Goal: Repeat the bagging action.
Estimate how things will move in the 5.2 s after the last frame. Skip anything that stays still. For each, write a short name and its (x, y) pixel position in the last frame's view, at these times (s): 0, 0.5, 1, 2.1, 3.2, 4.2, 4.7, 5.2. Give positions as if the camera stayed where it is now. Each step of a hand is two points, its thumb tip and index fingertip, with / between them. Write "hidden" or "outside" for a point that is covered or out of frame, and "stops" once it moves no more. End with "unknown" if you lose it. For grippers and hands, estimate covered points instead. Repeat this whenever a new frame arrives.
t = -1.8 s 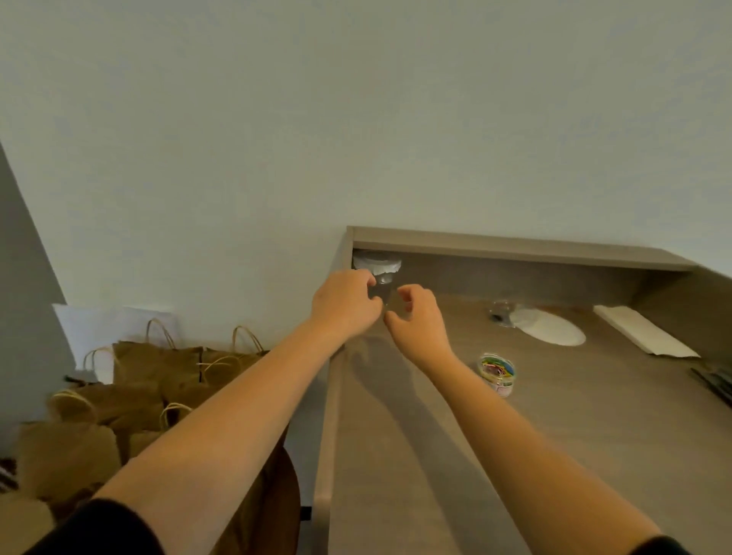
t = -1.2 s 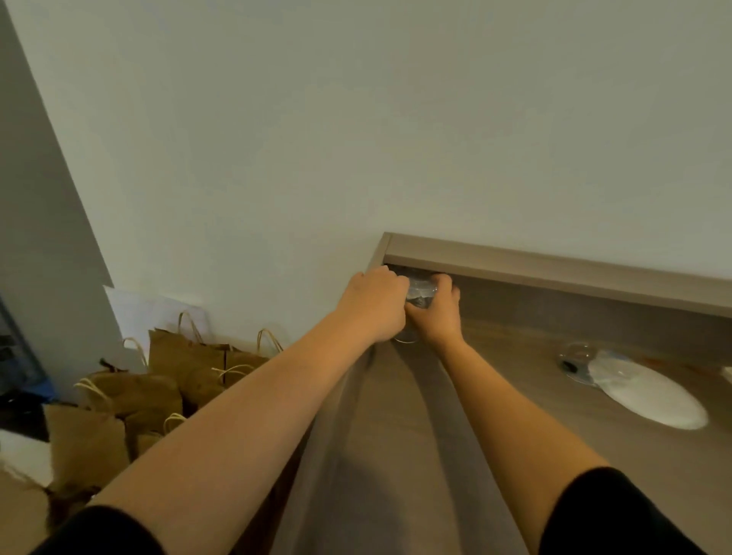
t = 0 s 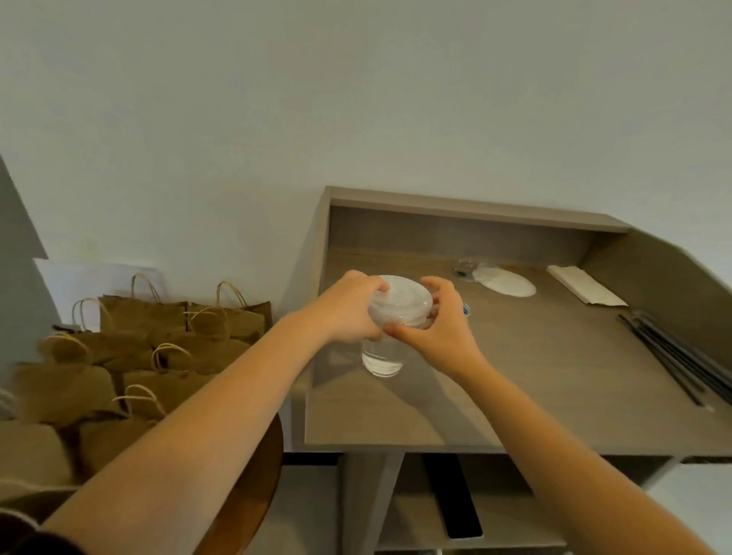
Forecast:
clear plastic cup with lid: (393, 322) (403, 357) (179, 483) (6, 454) outside (49, 551) outside hidden
brown paper bag with handles: (27, 515) (27, 515) (27, 515) outside outside outside outside (114, 532)
left hand: (385, 334)/(390, 280) (403, 358)/(393, 297) (166, 504)/(168, 400) (27, 534)/(22, 529) outside/(16, 489) outside/(2, 490) outside/(31, 484) (107, 468)/(114, 478)
right hand: (383, 325)/(415, 279) (387, 365)/(397, 293) (139, 507)/(178, 373) outside/(35, 405) outside/(19, 474) outside/(68, 504) outside/(73, 528) (97, 504)/(115, 508)

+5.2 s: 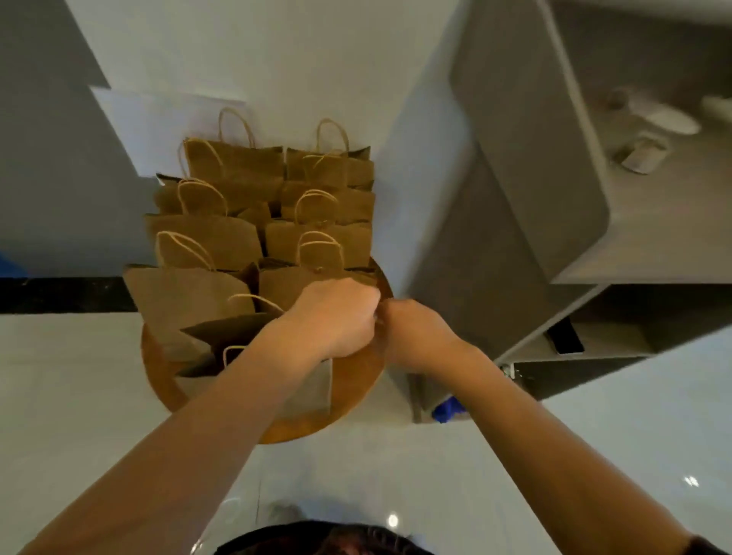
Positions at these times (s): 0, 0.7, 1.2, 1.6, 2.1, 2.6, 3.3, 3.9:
white paper napkin: (718, 109) (718, 109) (718, 109) (718, 109) (718, 109) (729, 126) (722, 148) (700, 167)
left hand: (379, 299)/(378, 309) outside outside outside outside outside outside outside
right hand: (361, 330)/(368, 332) outside outside outside outside outside outside outside

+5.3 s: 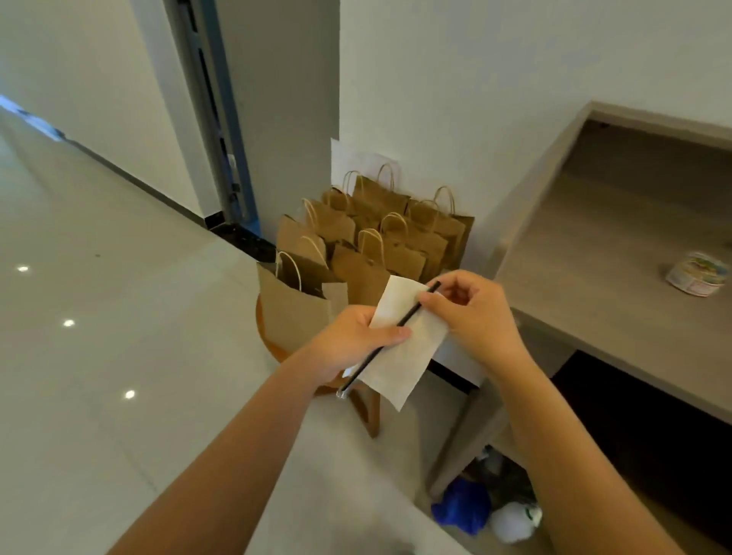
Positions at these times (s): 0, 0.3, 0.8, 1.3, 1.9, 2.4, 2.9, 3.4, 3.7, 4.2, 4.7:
white paper napkin: (399, 342) (339, 255) (302, 244) (291, 263) hidden hidden hidden hidden hidden hidden hidden
black wrapped straw: (391, 338) (312, 225) (288, 217) hidden hidden hidden hidden hidden hidden hidden hidden
left hand: (411, 326)/(410, 319) (311, 282)/(310, 273) (285, 229)/(288, 229) (298, 226)/(306, 227) (377, 219)/(389, 221) (576, 267)/(583, 280) (695, 280)/(694, 288) (714, 280)/(683, 243) (709, 283)/(693, 230) (716, 285)/(696, 233) (682, 255)/(677, 245)
right hand: (416, 290)/(421, 291) (355, 221)/(357, 219) (306, 233)/(303, 229) (290, 261)/(295, 257) (350, 243)/(348, 242) (548, 295)/(544, 293) (704, 289)/(694, 289) (718, 258)/(721, 261) (711, 269)/(703, 267) (717, 262)/(716, 265) (712, 256)/(711, 260)

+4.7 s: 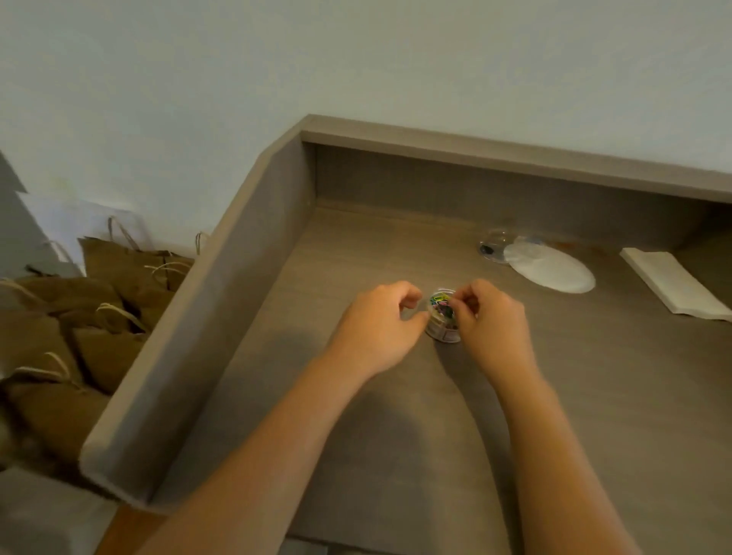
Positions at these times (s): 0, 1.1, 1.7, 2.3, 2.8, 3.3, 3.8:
brown paper bag with handles: (43, 506) (43, 506) (3, 529) (58, 513) (60, 519) stops
yellow paper clip: (448, 301) outside outside outside outside outside outside
left hand: (424, 309)/(420, 292) outside outside outside outside outside outside
right hand: (454, 297)/(455, 300) outside outside outside outside outside outside

